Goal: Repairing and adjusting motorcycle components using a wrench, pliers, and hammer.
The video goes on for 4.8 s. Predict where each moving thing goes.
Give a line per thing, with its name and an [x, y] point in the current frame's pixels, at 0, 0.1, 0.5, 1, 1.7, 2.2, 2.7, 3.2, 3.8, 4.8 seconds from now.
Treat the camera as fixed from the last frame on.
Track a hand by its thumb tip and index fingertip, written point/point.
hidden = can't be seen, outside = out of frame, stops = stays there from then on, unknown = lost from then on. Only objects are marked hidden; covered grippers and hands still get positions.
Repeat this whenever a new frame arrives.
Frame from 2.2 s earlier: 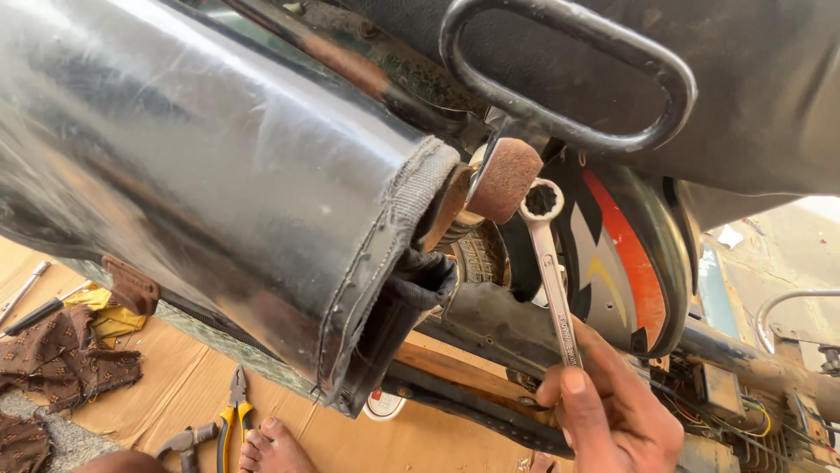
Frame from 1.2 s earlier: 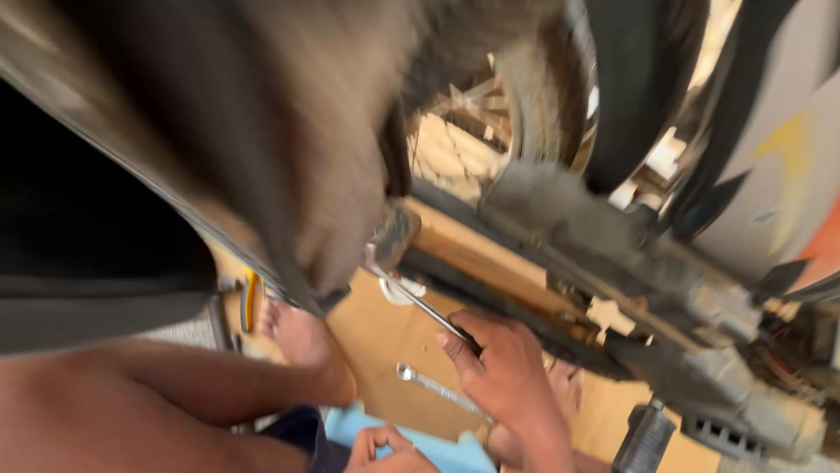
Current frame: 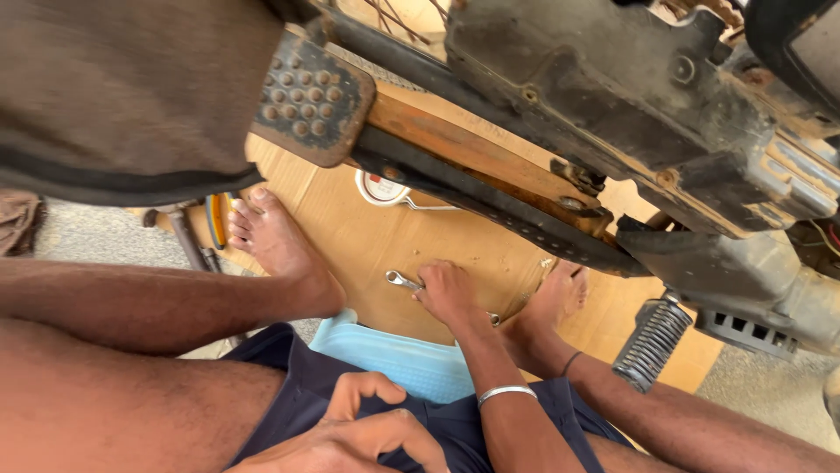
silver double-ended ring wrench: [444, 298] [442, 299] [342, 268] [372, 111] [367, 117] [362, 122] [376, 113] [377, 121] [377, 119] [373, 88]
left hand: outside outside outside [343, 462]/[367, 457] outside [321, 438]/[344, 447] [312, 440]/[308, 434] [322, 472]/outside outside [368, 463]/outside
right hand: [414, 296]/[427, 287] [414, 294]/[424, 285] [329, 262]/[329, 240] [260, 53]/[275, 54] [269, 41]/[289, 27] [288, 53]/[284, 24] [267, 23]/[302, 19] [291, 46]/[307, 35] [387, 59]/[402, 88] [444, 78]/[456, 61]

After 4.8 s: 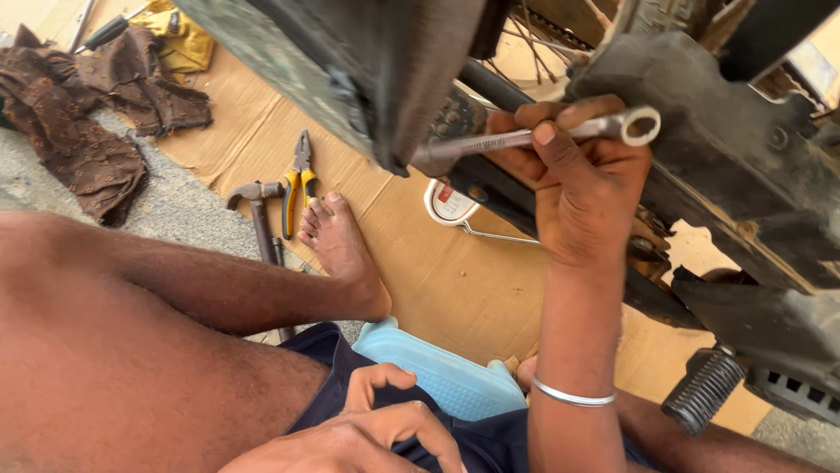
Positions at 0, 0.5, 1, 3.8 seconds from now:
long silver offset ring wrench: [509, 238] [509, 238] [509, 238] [489, 231]
silver double-ended ring wrench: [522, 137] [506, 137] [466, 135] [321, 332]
left hand: [424, 471]/outside [478, 465]/outside outside [435, 459]/[463, 456]
right hand: [544, 131]/[555, 118] [507, 151]/[518, 154] [465, 148]/[469, 152] [481, 233]/[480, 221]

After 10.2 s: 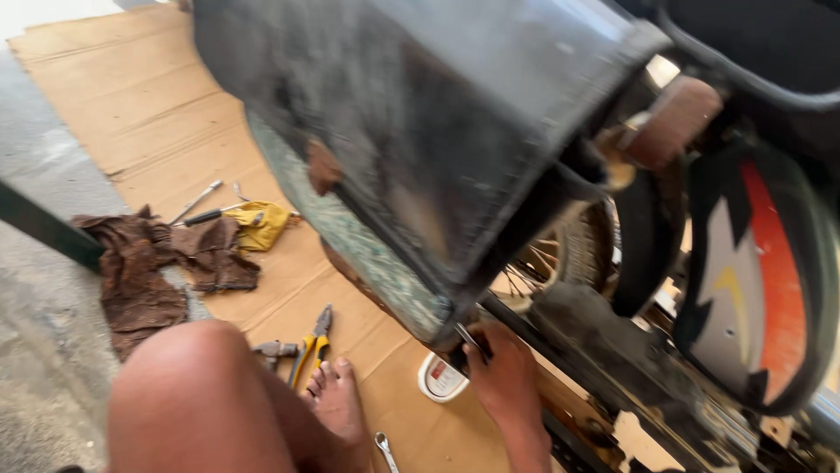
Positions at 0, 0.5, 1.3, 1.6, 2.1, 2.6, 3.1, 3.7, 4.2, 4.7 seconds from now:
long silver offset ring wrench: [483, 355] [504, 348] [499, 351] [510, 348] [500, 348] [499, 348] [511, 360] [517, 356] [535, 358] [559, 369]
right hand: [470, 346]/[474, 331] [487, 336]/[490, 324] [484, 342]/[487, 338] [495, 337]/[498, 335] [494, 344]/[498, 339] [510, 371]/[521, 385] [515, 377]/[521, 388] [520, 366]/[523, 377] [600, 407]/[554, 366] [603, 467]/[550, 390]

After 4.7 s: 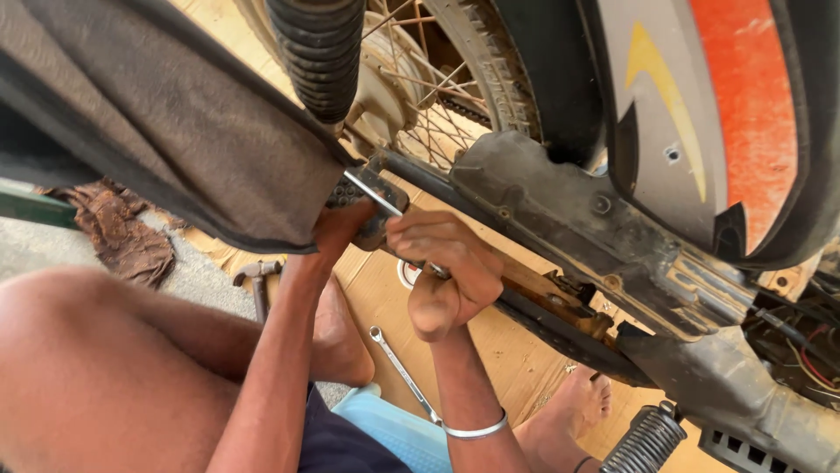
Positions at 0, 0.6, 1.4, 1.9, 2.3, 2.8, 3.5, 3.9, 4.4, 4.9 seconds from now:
long silver offset ring wrench: [394, 212] [381, 169] [308, 181] [316, 159] [332, 161] [358, 166] [375, 210] [318, 218] [360, 204] [381, 201]
left hand: [371, 202]/[361, 194] [370, 199]/[343, 196] [290, 175]/[278, 159] [288, 171]/[270, 152] [278, 218]/[257, 201] [294, 172]/[267, 152] [310, 178]/[284, 161] [312, 181]/[292, 161] [313, 177]/[303, 163] [301, 169]/[297, 164]
right hand: [435, 327]/[410, 248] [355, 289]/[396, 280] [296, 191]/[319, 182] [271, 179]/[318, 138] [317, 166]/[330, 142] [379, 181]/[370, 162] [398, 258]/[415, 234] [292, 212]/[324, 189] [371, 254]/[382, 211] [398, 227]/[407, 215]

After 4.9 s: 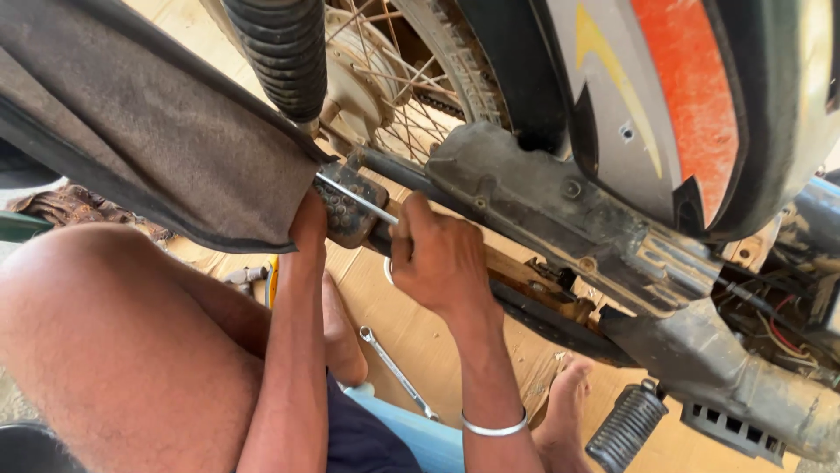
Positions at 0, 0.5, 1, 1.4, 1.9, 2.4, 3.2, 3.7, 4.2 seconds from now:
long silver offset ring wrench: [383, 214] [366, 233] [359, 230] [364, 219] [341, 224] [371, 208] [371, 209] [369, 215] [360, 202]
left hand: [301, 181]/[297, 176] [302, 177]/[286, 169] [306, 183]/[288, 172] [317, 188]/[320, 187] [326, 181]/[320, 182] [323, 180]/[317, 177] [313, 178]/[316, 173] [306, 185]/[310, 196] [315, 183]/[315, 186]
right hand: [400, 238]/[408, 226] [385, 254]/[398, 243] [359, 246]/[375, 252] [366, 237]/[366, 227] [304, 249]/[333, 244] [374, 264]/[386, 257] [383, 282]/[374, 249] [396, 293]/[396, 270] [361, 277]/[373, 248]

